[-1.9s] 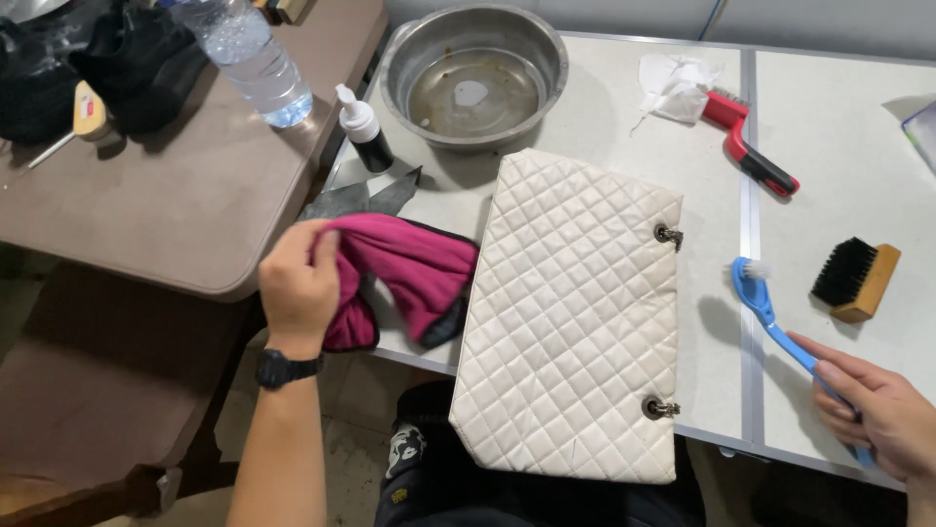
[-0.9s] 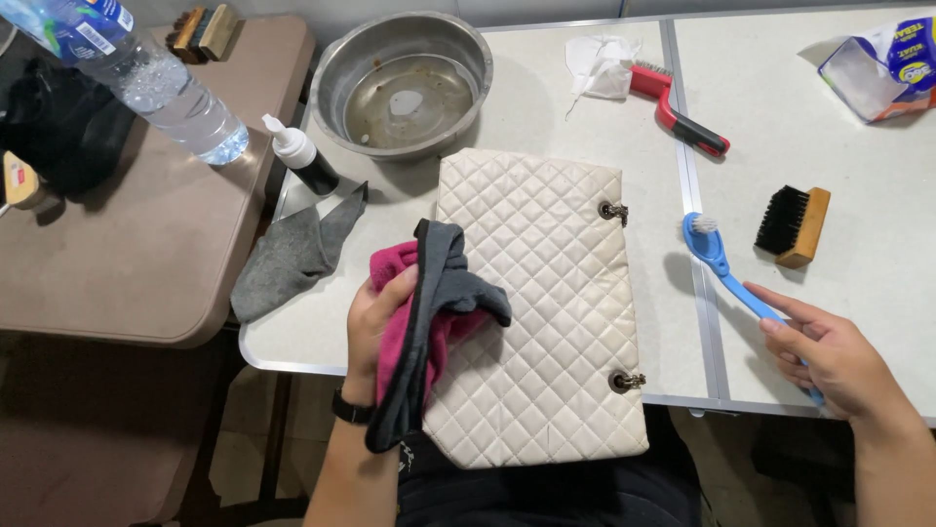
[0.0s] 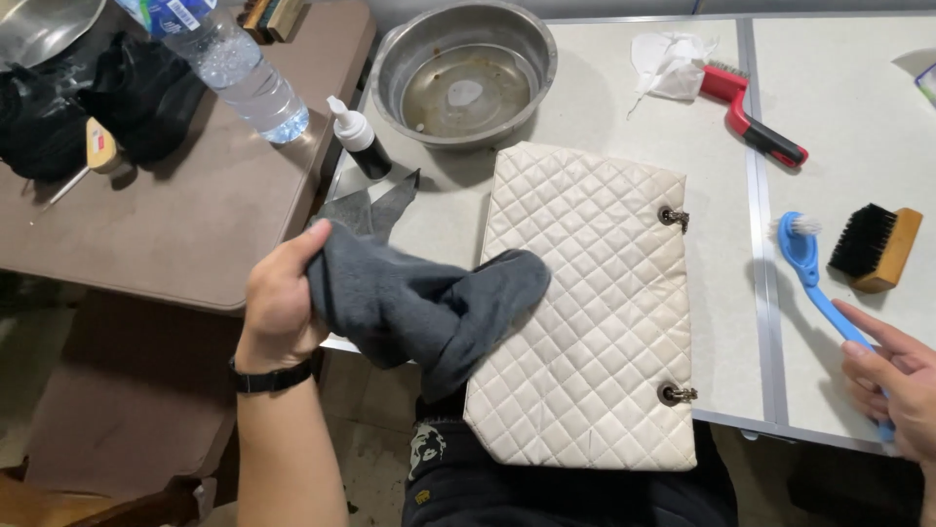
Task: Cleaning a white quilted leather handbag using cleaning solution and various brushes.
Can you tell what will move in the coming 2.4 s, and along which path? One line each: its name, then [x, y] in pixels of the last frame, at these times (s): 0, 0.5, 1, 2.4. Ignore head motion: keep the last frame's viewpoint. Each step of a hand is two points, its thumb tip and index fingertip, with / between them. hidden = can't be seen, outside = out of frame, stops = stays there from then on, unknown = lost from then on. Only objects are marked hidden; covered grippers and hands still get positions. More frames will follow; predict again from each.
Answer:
pink and grey cloth: [417, 305] [478, 314] [475, 315] [632, 321]
blue long-handled brush: [834, 316] [827, 311] [832, 310] [707, 175]
white quilted handbag: [585, 305] [585, 305] [585, 305] [577, 286]
left hand: [322, 226]/[352, 241] [486, 279]/[453, 249] [469, 274]/[463, 273] [696, 379]/[699, 357]
right hand: [839, 345]/[835, 301] [838, 343]/[836, 301] [842, 344]/[839, 302] [658, 206]/[722, 150]

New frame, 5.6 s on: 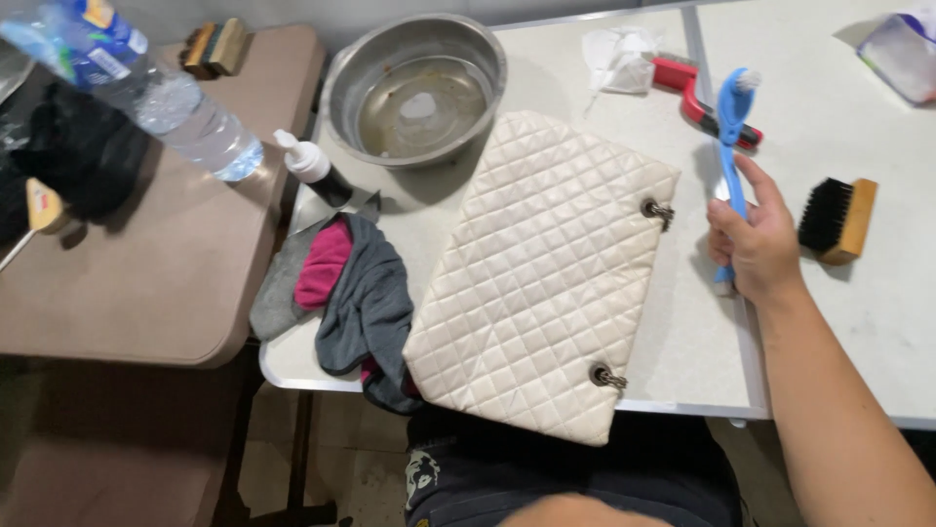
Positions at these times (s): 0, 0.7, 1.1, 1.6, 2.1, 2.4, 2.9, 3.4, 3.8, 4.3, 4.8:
blue long-handled brush: [733, 179] [716, 314] [711, 336] [713, 355] [726, 290] [723, 286] [713, 327] [733, 302] [730, 302] [720, 321] [699, 334]
right hand: [713, 200]/[736, 155] [738, 332]/[701, 299] [732, 356]/[695, 330] [740, 354]/[698, 335] [744, 317]/[712, 298] [739, 310]/[706, 287] [735, 336]/[700, 315] [751, 329]/[725, 304] [742, 324]/[720, 299] [746, 338]/[717, 315] [722, 340]/[695, 320]

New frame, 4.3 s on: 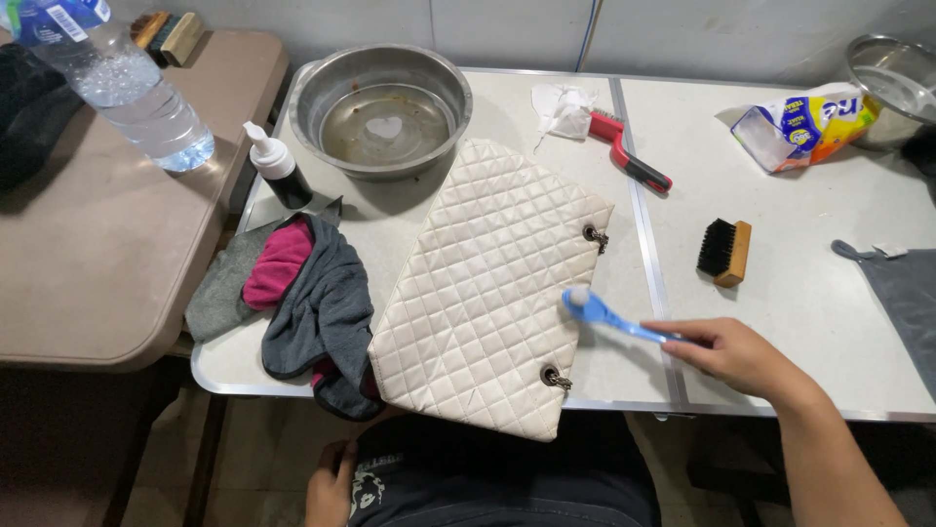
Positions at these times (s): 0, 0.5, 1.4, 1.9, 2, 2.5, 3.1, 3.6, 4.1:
blue long-handled brush: [645, 332] [629, 343] [638, 323] [637, 326] [623, 349] [649, 350] [680, 308] [667, 302] [654, 294]
left hand: [350, 443]/[354, 444] [355, 446]/[353, 468] [353, 443]/[355, 447] [353, 441]/[345, 432] [353, 442]/[355, 441] [360, 439]/[363, 444] [361, 438]/[361, 453] [353, 443]/[352, 457] [402, 472]/[416, 492]
right hand: [666, 345]/[642, 328] [648, 347]/[625, 332] [656, 337]/[635, 322] [657, 337]/[635, 322] [646, 353]/[623, 341] [646, 357]/[620, 338] [687, 303]/[660, 299] [667, 303]/[641, 296] [654, 296]/[633, 288]

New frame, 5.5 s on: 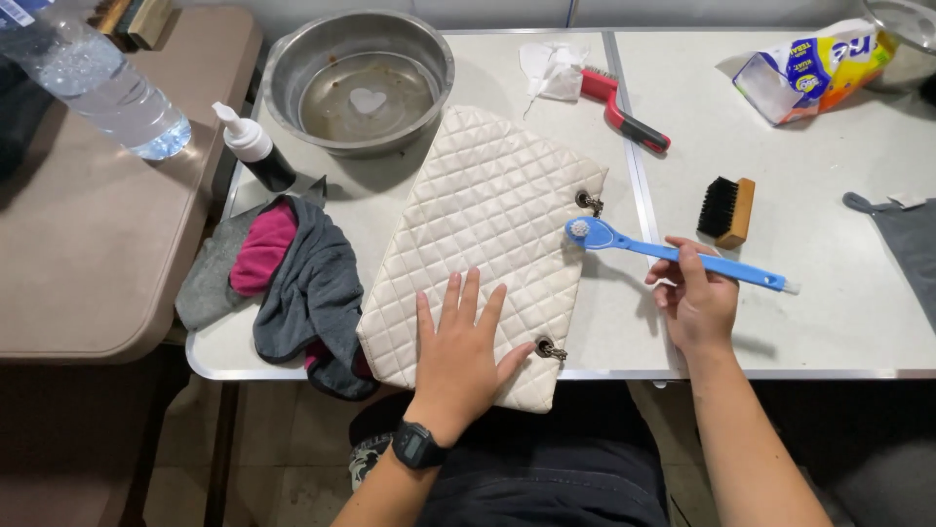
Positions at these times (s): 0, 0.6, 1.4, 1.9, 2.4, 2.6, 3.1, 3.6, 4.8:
blue long-handled brush: [677, 255] [639, 255] [662, 257] [666, 253] [669, 254] [659, 267] [681, 247] [680, 252] [644, 274]
left hand: [533, 343]/[501, 285] [535, 347]/[489, 283] [537, 347]/[490, 283] [531, 345]/[490, 279] [528, 346]/[488, 280] [540, 332]/[487, 280] [563, 312]/[515, 308] [546, 301]/[515, 305] [565, 327]/[496, 271]
right hand: [678, 243]/[662, 245] [642, 241]/[628, 246] [672, 233]/[657, 240] [675, 237]/[658, 249] [672, 243]/[653, 255] [671, 246]/[651, 257] [686, 236]/[665, 238] [682, 244]/[661, 247] [655, 254]/[637, 259]

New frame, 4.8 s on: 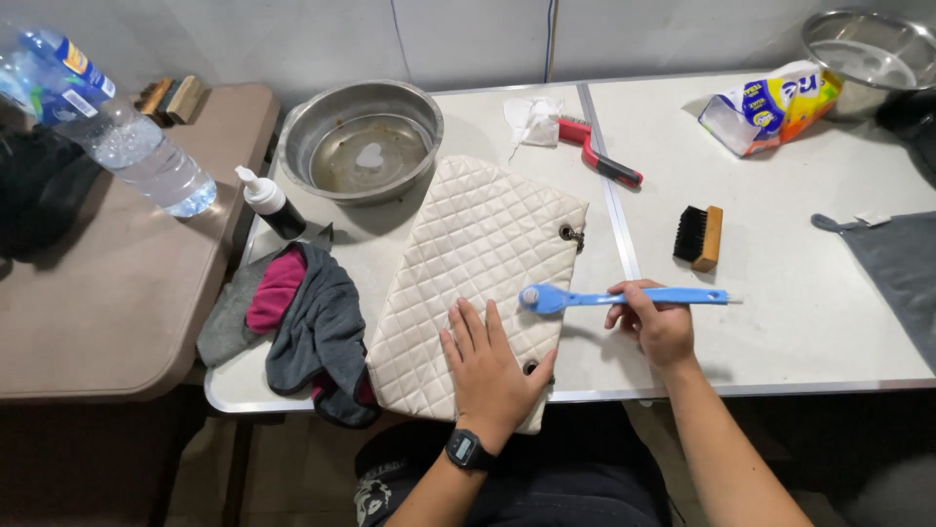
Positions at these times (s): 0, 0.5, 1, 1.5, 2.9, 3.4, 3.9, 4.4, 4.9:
blue long-handled brush: [626, 297] [642, 317] [646, 311] [642, 315] [642, 247] [638, 232] [650, 227] [664, 223] [659, 222]
left hand: [555, 350]/[487, 301] [565, 399]/[495, 305] [551, 361]/[497, 309] [540, 356]/[498, 308] stops
right hand: [634, 278]/[618, 284] [650, 295]/[633, 302] [651, 293]/[635, 300] [649, 292]/[634, 300] [646, 232]/[632, 233] [649, 212]/[635, 214] [658, 216]/[642, 218] [665, 216]/[651, 216] [663, 215]/[650, 214]

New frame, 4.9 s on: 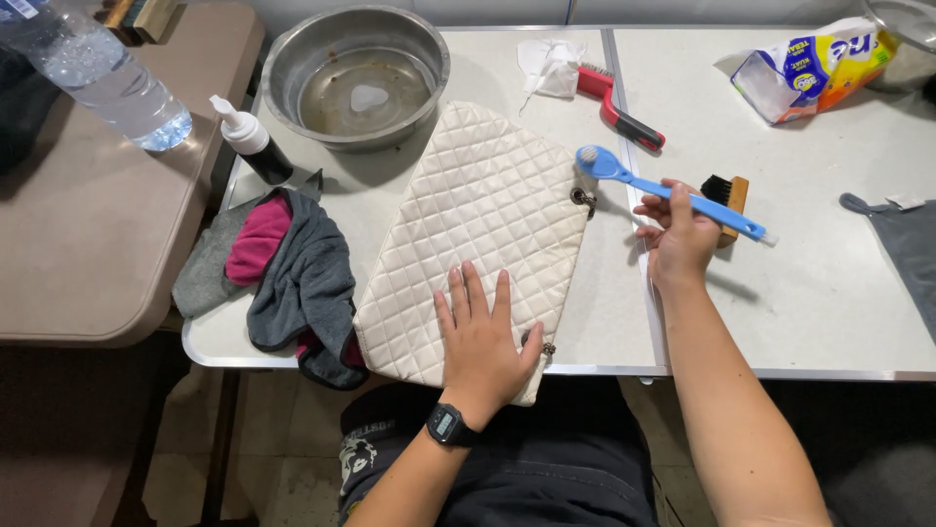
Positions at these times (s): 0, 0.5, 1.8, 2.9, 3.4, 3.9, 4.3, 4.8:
blue long-handled brush: [674, 195] [658, 196] [663, 192] [676, 201] [639, 210] [634, 194] [629, 217] [613, 243]
right hand: [680, 187]/[666, 185] [664, 187]/[653, 184] [657, 184]/[642, 185] [687, 187]/[671, 191] [654, 184]/[639, 195] [639, 178]/[629, 192] [637, 199]/[626, 214] [615, 217]/[608, 233]

